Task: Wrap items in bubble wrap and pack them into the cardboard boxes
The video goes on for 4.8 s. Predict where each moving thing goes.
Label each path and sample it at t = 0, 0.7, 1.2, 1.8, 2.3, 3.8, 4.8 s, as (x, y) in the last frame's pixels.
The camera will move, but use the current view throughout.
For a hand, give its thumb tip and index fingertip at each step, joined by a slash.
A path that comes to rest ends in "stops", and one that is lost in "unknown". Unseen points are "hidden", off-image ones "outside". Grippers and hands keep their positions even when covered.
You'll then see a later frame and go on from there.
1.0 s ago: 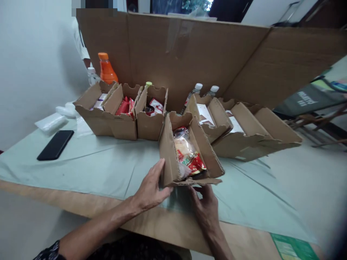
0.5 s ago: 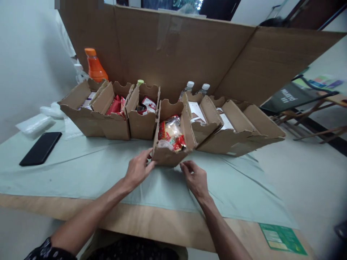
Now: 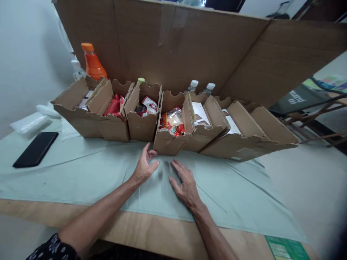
cardboard box with maroon and white pouch: (144, 112) (144, 112) (142, 112) (159, 180) (179, 177) (180, 150) (180, 150)
bubble wrap strip: (69, 130) (69, 130) (69, 130) (69, 130) (69, 130) (66, 123) (144, 205)
left hand: (159, 160)/(150, 142) (162, 170)/(163, 151) (117, 213)/(125, 203) (105, 209)/(105, 187) (139, 188)/(135, 160) (70, 133)/(70, 134) (128, 211)/(133, 203)
right hand: (171, 176)/(171, 162) (172, 173)/(169, 165) (147, 122)/(146, 116) (203, 210)/(200, 204) (188, 212)/(195, 190) (190, 176)/(194, 174) (166, 200)/(166, 195)

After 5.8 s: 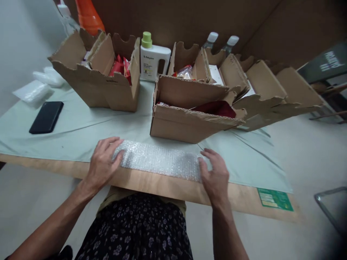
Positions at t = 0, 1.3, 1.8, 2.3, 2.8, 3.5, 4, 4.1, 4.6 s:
bubble wrap strip: (160, 160) (151, 174) (131, 167) (131, 148) (130, 146) (124, 153) (121, 153) (123, 159) (123, 158)
left hand: (122, 149)/(126, 140) (109, 142)/(109, 142) (124, 141)/(131, 132) (118, 161)/(121, 150) (120, 166)/(121, 154) (119, 177)/(124, 172) (119, 172)/(120, 162) (121, 176)/(123, 167) (119, 173)/(120, 161)
right hand: (198, 158)/(196, 153) (188, 178)/(185, 174) (143, 193)/(138, 189) (153, 171)/(154, 156) (143, 170)/(133, 166) (140, 171)/(131, 166) (135, 174)/(128, 171) (134, 172)/(127, 170) (134, 170)/(127, 165)

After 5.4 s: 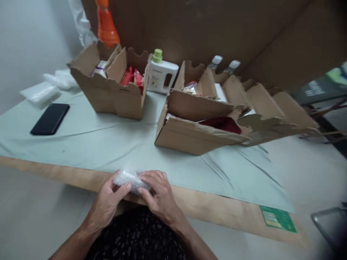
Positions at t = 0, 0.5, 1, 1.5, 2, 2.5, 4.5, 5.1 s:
cardboard box with maroon and white pouch: (201, 126) (201, 126) (208, 123) (206, 123) (201, 129) (151, 150) (169, 127) (164, 110)
bubble wrap strip: (132, 181) (190, 173) (208, 139) (193, 138) (157, 86) stops
left hand: (132, 181)/(132, 173) (165, 168)/(162, 141) (180, 137)/(187, 137) (180, 137)/(191, 135) (176, 139)/(164, 117) (125, 164)/(119, 160) unknown
right hand: (142, 188)/(140, 177) (210, 179)/(210, 171) (231, 131)/(224, 132) (211, 135)/(214, 135) (229, 146)/(225, 137) (178, 167)/(186, 141) (172, 159)/(176, 156) (167, 141)/(169, 144)

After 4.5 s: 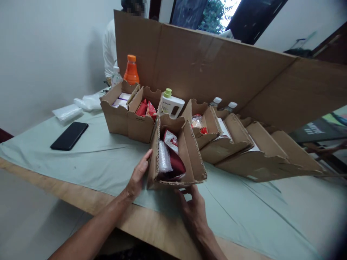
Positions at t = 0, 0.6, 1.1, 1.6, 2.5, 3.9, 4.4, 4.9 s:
cardboard box with maroon and white pouch: (175, 155) (171, 140) (171, 126) (173, 110) stops
cardboard box with red packets: (144, 115) (144, 115) (144, 115) (144, 115) (142, 117) (195, 158) stops
right hand: (176, 189)/(180, 186) (172, 168)/(174, 171) (176, 169)/(172, 165) (175, 169)/(172, 165) (143, 126)/(140, 126) (198, 190)/(198, 183) (199, 188)/(199, 185) unknown

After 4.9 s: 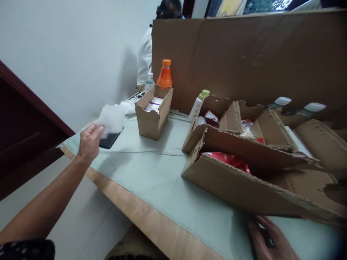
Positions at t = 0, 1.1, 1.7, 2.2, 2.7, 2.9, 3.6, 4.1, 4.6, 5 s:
bubble wrap strip: (110, 119) outside outside outside outside (220, 243) (206, 216) (205, 216) (216, 226) (210, 221)
left hand: (106, 126)/(107, 126) outside/(210, 255) (170, 236)/(176, 236) unknown

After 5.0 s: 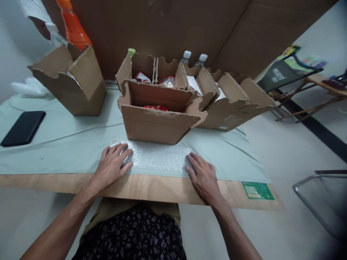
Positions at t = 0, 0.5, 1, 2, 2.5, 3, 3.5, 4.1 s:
bubble wrap strip: (157, 157) (152, 158) (151, 165) (105, 169) (110, 149) (107, 147) (112, 162) (114, 165)
left hand: (128, 161)/(131, 152) (116, 152)/(113, 143) (110, 153)/(109, 150) (75, 209)/(95, 180) (98, 164)/(95, 150) (98, 166)/(91, 149) (104, 183)/(109, 174) (108, 187)/(113, 177)
right hand: (189, 165)/(187, 155) (186, 151)/(184, 145) (187, 159)/(187, 158) (119, 195)/(115, 188) (128, 176)/(122, 168) (121, 170)/(112, 167) (126, 177)/(120, 173) (126, 180)/(118, 177)

